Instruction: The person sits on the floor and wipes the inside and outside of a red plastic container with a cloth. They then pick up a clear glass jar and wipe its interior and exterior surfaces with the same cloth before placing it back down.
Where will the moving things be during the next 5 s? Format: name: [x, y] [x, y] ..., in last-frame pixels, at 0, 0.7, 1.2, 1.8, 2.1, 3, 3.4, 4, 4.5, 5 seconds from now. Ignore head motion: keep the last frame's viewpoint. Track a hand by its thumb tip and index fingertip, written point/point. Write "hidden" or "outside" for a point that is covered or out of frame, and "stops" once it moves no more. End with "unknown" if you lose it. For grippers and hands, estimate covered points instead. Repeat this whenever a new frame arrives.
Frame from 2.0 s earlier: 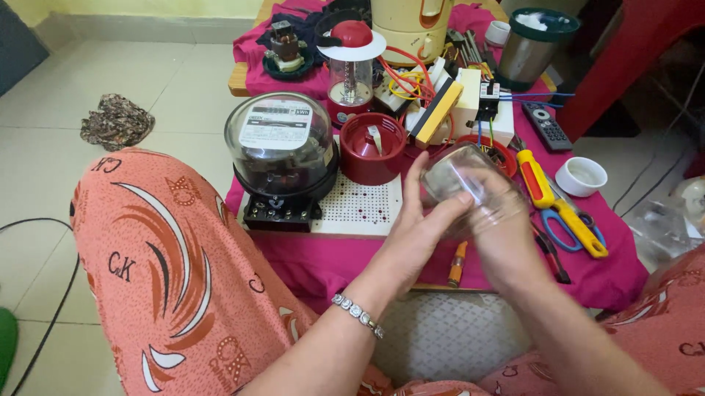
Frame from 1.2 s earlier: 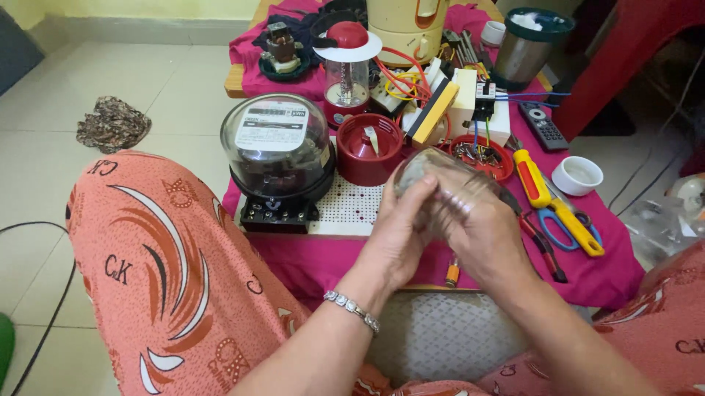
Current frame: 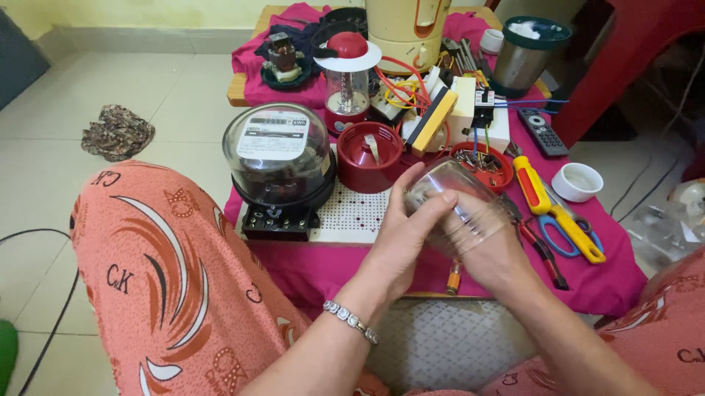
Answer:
clear glass jar: [456, 205] [451, 197] [455, 199] [455, 201] [457, 201] [457, 203] [451, 215] [441, 207] [439, 199] [418, 197]
small grey-white cloth: [423, 195] [427, 179] [431, 181] [436, 181] [430, 184] [430, 196] [427, 199] [415, 185] [416, 199] [417, 213]
left hand: [457, 193]/[421, 159] [453, 185]/[417, 157] [466, 186]/[425, 153] [462, 191]/[421, 158] [464, 190]/[424, 154] [464, 193]/[425, 156] [462, 195]/[410, 169] [434, 173]/[406, 170] [415, 167]/[413, 170] [405, 165]/[375, 165]
right hand: [451, 207]/[432, 203] [427, 213]/[416, 219] [452, 198]/[431, 187] [451, 204]/[445, 181] [439, 213]/[436, 185] [439, 201]/[431, 223] [450, 195]/[454, 214] [420, 197]/[409, 190] [422, 212]/[418, 205] [426, 205]/[414, 202]

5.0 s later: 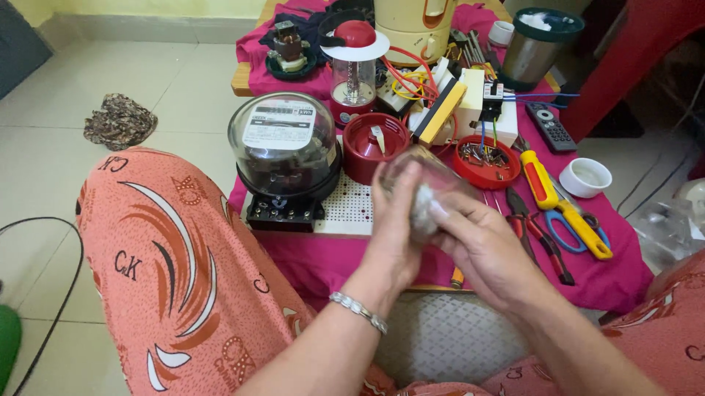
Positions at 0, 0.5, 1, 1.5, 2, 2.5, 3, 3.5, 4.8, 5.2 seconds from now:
clear glass jar: [424, 192] [403, 180] [427, 197] [442, 205] [455, 212] [437, 225] [435, 203] [441, 211] [448, 219] [443, 213]
small grey-white cloth: [423, 209] [430, 182] [413, 195] [454, 164] [468, 170] [428, 190] [457, 180] [461, 189] [459, 178] [462, 184]
left hand: [412, 160]/[380, 160] [402, 161]/[369, 147] [387, 163]/[406, 153] [397, 167]/[418, 160] [418, 165]/[439, 154] [402, 176]/[436, 189] [377, 165]/[428, 171] [378, 169]/[432, 186] [391, 172]/[447, 191] [385, 181]/[418, 187]
right hand: [432, 201]/[420, 198] [437, 214]/[439, 194] [429, 210]/[412, 173] [471, 182]/[457, 150] [487, 177]/[463, 169] [451, 190]/[430, 174] [485, 183]/[452, 169] [507, 166]/[444, 174] [478, 165]/[450, 147] [477, 179]/[447, 177]

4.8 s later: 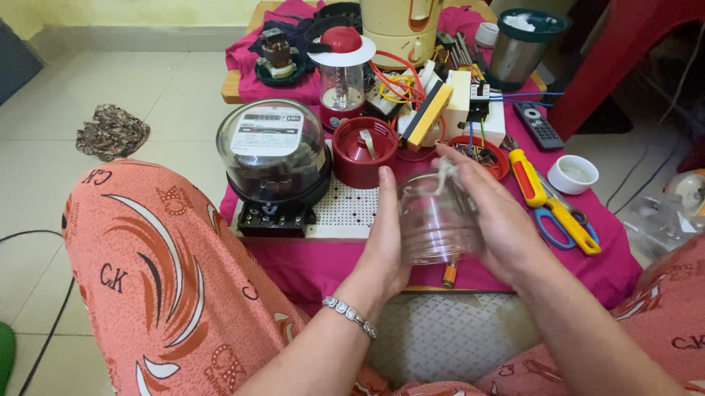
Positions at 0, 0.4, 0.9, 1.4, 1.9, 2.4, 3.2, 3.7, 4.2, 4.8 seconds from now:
clear glass jar: [437, 217] [433, 211] [434, 222] [439, 215] [449, 209] [447, 215] [442, 218] stops
small grey-white cloth: [447, 176] [450, 182] [424, 208] [486, 202] [469, 199] [468, 199] [452, 201] [453, 220] [460, 220] [503, 190]
left hand: [379, 172]/[436, 189] [374, 181]/[408, 186] [403, 159]/[416, 177] [464, 201]/[416, 158] [474, 243]/[444, 170] [473, 245]/[444, 174] [463, 242]/[429, 176] [463, 246]/[427, 170] [459, 244]/[423, 169] [458, 240]/[416, 170]
right hand: [464, 163]/[438, 145] [465, 176]/[435, 175] [432, 186]/[422, 165] [485, 182]/[483, 161] [478, 190]/[478, 187] [470, 203]/[468, 192] [462, 213]/[454, 196] [452, 220]/[450, 207] [461, 222]/[463, 215] [512, 179]/[511, 181]

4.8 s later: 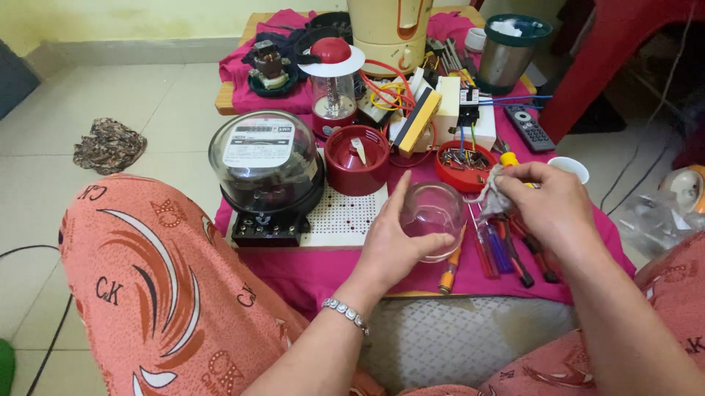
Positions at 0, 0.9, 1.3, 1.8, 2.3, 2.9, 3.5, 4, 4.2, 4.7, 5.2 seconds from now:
clear glass jar: [432, 219] [451, 216] [448, 230] [435, 220] [445, 244] [443, 227] [457, 217] [445, 210] [456, 216] [441, 221] [442, 219]
small grey-white cloth: [493, 192] [480, 190] [456, 204] [460, 191] [457, 220] [464, 209] [485, 212] [476, 211] [484, 216] [471, 219] [468, 216]
left hand: [449, 244]/[407, 175] [439, 196]/[421, 179] [423, 190]/[429, 195] [401, 185]/[433, 209] [435, 199]/[432, 211] [424, 174]/[410, 197] [483, 252]/[446, 170] [469, 214]/[426, 168] [481, 249]/[448, 160] [444, 191]/[420, 176] [412, 167]/[414, 201]
right hand: [502, 181]/[501, 183] [471, 175]/[463, 173] [450, 185]/[438, 172] [465, 169]/[442, 161] [439, 194]/[431, 186] [463, 180]/[463, 174] [475, 183]/[460, 180] [472, 173]/[453, 166] [472, 176]/[449, 181] [458, 181]/[454, 169] [463, 175]/[459, 169]

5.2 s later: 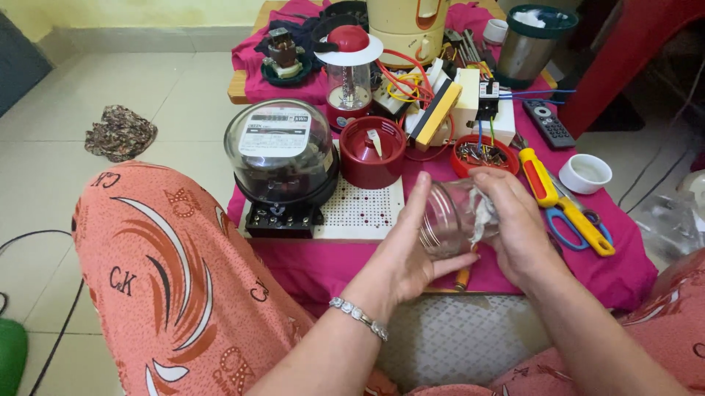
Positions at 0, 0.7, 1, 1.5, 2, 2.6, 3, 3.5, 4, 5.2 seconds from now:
clear glass jar: [455, 217] [435, 214] [472, 235] [475, 228] [476, 219] [425, 174] [418, 177] [431, 189] [440, 188] [444, 182]
small grey-white cloth: [481, 215] [467, 207] [496, 226] [494, 206] [525, 198] [451, 190] [438, 184] [451, 176] [489, 173] [476, 208]
left hand: [426, 163]/[426, 198] [452, 193]/[418, 179] [478, 245]/[461, 188] [478, 239]/[448, 176] [457, 218]/[456, 170] [393, 166]/[384, 173] [405, 165]/[383, 170] [445, 182]/[401, 169] [435, 177]/[406, 175] [428, 180]/[421, 170]
right hand: [478, 172]/[473, 167] [477, 184]/[458, 157] [475, 189]/[465, 169] [486, 184]/[476, 191] [506, 186]/[490, 180] [450, 188]/[459, 171] [444, 194]/[447, 147] [452, 178]/[442, 151] [497, 167]/[487, 158] [470, 187]/[454, 192]

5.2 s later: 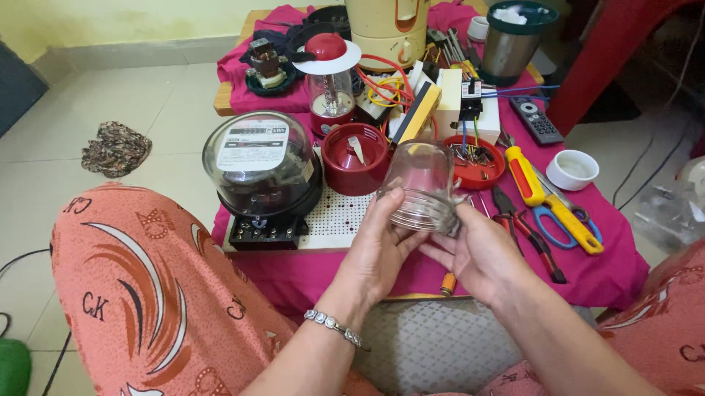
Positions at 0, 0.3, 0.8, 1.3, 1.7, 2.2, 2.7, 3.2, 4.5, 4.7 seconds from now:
clear glass jar: [420, 187] [414, 179] [391, 173] [387, 166] [389, 166] [392, 171] [395, 169] [391, 169] [392, 181] [384, 184]
small grey-white cloth: [455, 211] [454, 206] [423, 190] [432, 188] [439, 188] [428, 189] [445, 191] [441, 194] [458, 190] [425, 211]
left hand: [400, 187]/[399, 175] [412, 186]/[389, 166] [414, 186]/[364, 168] [405, 178]/[357, 167] [408, 175]/[360, 162] [412, 180]/[363, 167] [374, 171]/[361, 167] [359, 170]/[373, 169] [371, 160]/[392, 163] [373, 161]/[383, 165]
right hand: [446, 191]/[434, 196] [449, 189]/[445, 189] [424, 202]/[419, 170] [426, 198]/[425, 180] [433, 188]/[434, 183] [431, 190]/[428, 183] [446, 185]/[444, 179] [443, 189]/[439, 181] [436, 199]/[450, 170] [415, 208]/[406, 190]

